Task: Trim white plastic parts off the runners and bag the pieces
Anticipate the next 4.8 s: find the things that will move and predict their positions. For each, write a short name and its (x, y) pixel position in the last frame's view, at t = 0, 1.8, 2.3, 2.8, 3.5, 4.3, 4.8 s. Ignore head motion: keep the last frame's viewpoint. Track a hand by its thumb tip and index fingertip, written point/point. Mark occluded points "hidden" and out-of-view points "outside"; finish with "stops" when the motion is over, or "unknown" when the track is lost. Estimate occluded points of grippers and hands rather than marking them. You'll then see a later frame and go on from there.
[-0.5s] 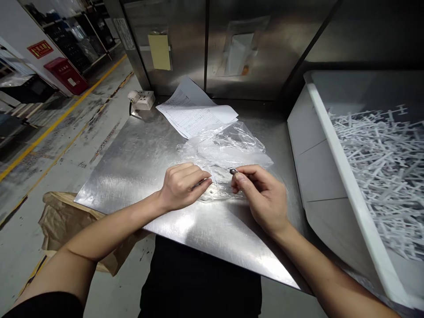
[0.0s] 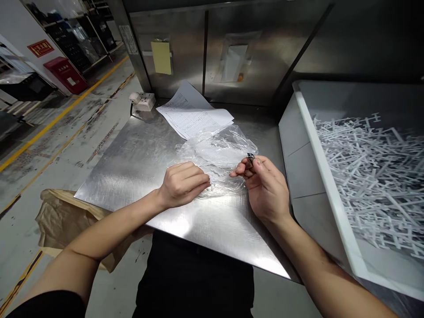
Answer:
small metal clippers: (250, 160) (221, 169) (218, 165) (219, 165) (222, 170) (231, 167) (227, 177)
right hand: (254, 159)/(247, 163) (224, 170)/(221, 172) (220, 166)/(217, 169) (213, 166)/(214, 167) (211, 169)/(215, 168) (228, 170)/(225, 164) (222, 177)/(220, 175)

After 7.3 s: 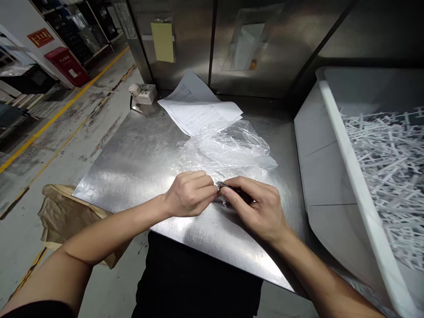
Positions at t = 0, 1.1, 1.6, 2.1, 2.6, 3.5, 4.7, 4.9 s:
small metal clippers: (229, 187) (225, 182) (232, 176) (234, 181) (232, 183) (235, 178) (234, 187) (234, 187)
white plastic runner: (221, 190) (223, 191) (220, 184) (215, 179) (217, 179) stops
left hand: (219, 191)/(211, 196) (220, 192)/(212, 196) (214, 186)/(213, 190) (209, 179)/(211, 185) (213, 181)/(210, 185) (214, 181)/(212, 185) stops
right hand: (224, 187)/(223, 191) (226, 182)/(227, 192) (234, 177)/(233, 182) (231, 181)/(229, 184) (230, 183)/(229, 189) (235, 179)/(235, 185) (229, 187)/(230, 192) (229, 187)/(229, 191)

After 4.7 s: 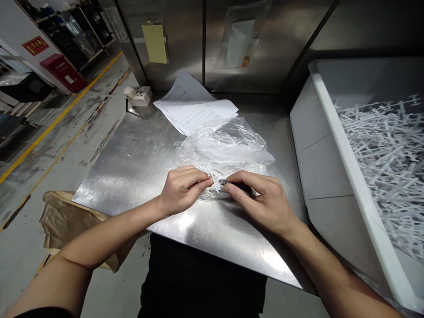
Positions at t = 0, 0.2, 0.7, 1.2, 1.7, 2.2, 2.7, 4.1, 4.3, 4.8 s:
small metal clippers: (232, 185) (231, 184) (231, 184) (230, 184) (224, 185) (224, 186) (222, 186) (229, 175) (228, 178) (229, 182)
white plastic runner: (216, 180) (216, 180) (215, 181) (216, 182) (217, 185) (216, 185) (214, 185) (219, 185) (220, 187) (222, 190)
left hand: (214, 181)/(212, 183) (214, 181)/(212, 183) (213, 182)/(210, 185) (214, 182)/(211, 185) (213, 183)/(207, 188) (212, 183)/(209, 187) (211, 182)/(207, 188) (216, 189)/(213, 193) (218, 192)/(214, 195) (220, 194)/(219, 195)

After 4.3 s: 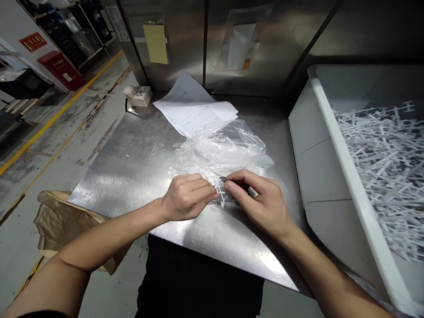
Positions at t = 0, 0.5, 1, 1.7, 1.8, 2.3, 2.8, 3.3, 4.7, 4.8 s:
small metal clippers: (227, 180) (229, 184) (226, 185) (226, 188) (225, 188) (225, 187) (219, 184) (230, 175) (230, 184) (230, 184)
white plastic runner: (219, 189) (222, 192) (221, 192) (219, 191) (219, 190) (219, 192) (220, 193) (218, 185) (215, 181) (215, 181)
left hand: (217, 194)/(213, 197) (219, 197)/(218, 197) (221, 198)/(217, 200) (218, 194)/(211, 200) (218, 194)/(210, 201) (218, 196)/(212, 201) (218, 196)/(210, 202) (212, 186)/(213, 189) (210, 181)/(209, 189) (211, 181)/(208, 190)
right hand: (227, 183)/(227, 186) (224, 184)/(224, 187) (222, 183)/(223, 192) (222, 188)/(223, 194) (221, 188)/(222, 193) (221, 187)/(221, 195) (218, 183)/(222, 194) (232, 177)/(231, 179) (226, 184)/(228, 189) (226, 184)/(226, 189)

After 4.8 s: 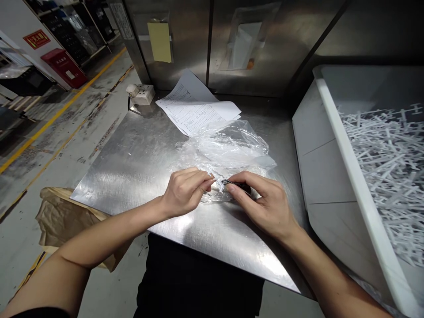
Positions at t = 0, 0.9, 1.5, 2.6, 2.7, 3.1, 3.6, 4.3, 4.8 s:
small metal clippers: (233, 184) (226, 184) (225, 185) (222, 187) (223, 185) (236, 174) (231, 187) (227, 195) (230, 196)
white plastic runner: (217, 181) (218, 182) (217, 183) (216, 186) (216, 185) (219, 186) (212, 190) (112, 199) hidden
left hand: (213, 181)/(211, 190) (213, 180)/(212, 185) (212, 180)/(211, 186) (212, 183)/(210, 188) (212, 183)/(210, 188) (215, 186)/(212, 190) (204, 194)/(211, 191) (106, 207)/(114, 199) (60, 223)/(63, 223)
right hand: (228, 184)/(228, 189) (226, 183)/(228, 191) (227, 186)/(228, 193) (223, 185)/(227, 195) (224, 183)/(228, 193) (240, 174)/(238, 181) (229, 187)/(224, 187) (222, 193)/(220, 192) unknown

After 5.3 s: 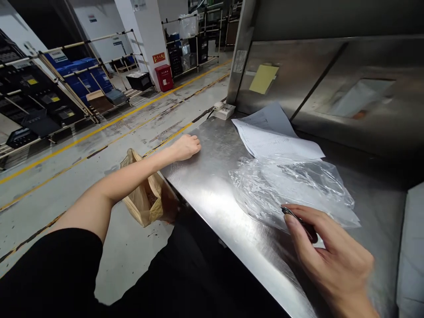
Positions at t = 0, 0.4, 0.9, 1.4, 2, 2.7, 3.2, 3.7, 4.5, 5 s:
small metal clippers: (298, 222) (296, 221) (325, 217) (316, 210) (306, 210) (308, 212) (326, 202) (323, 205) (309, 207) (304, 211)
white plastic runner: hidden hidden hidden hidden hidden hidden (343, 232) (298, 220) (280, 216) (280, 219)
left hand: (196, 147)/(194, 150) (200, 150)/(198, 152) (270, 192)/(256, 191) outside unknown
right hand: (287, 217)/(284, 214) (285, 219)/(283, 217) (319, 214)/(313, 212) (313, 206)/(302, 203) (302, 203)/(293, 198) (299, 204)/(296, 202) (342, 202)/(314, 202) (338, 204)/(321, 209) (306, 207)/(301, 206) (302, 211)/(299, 212)

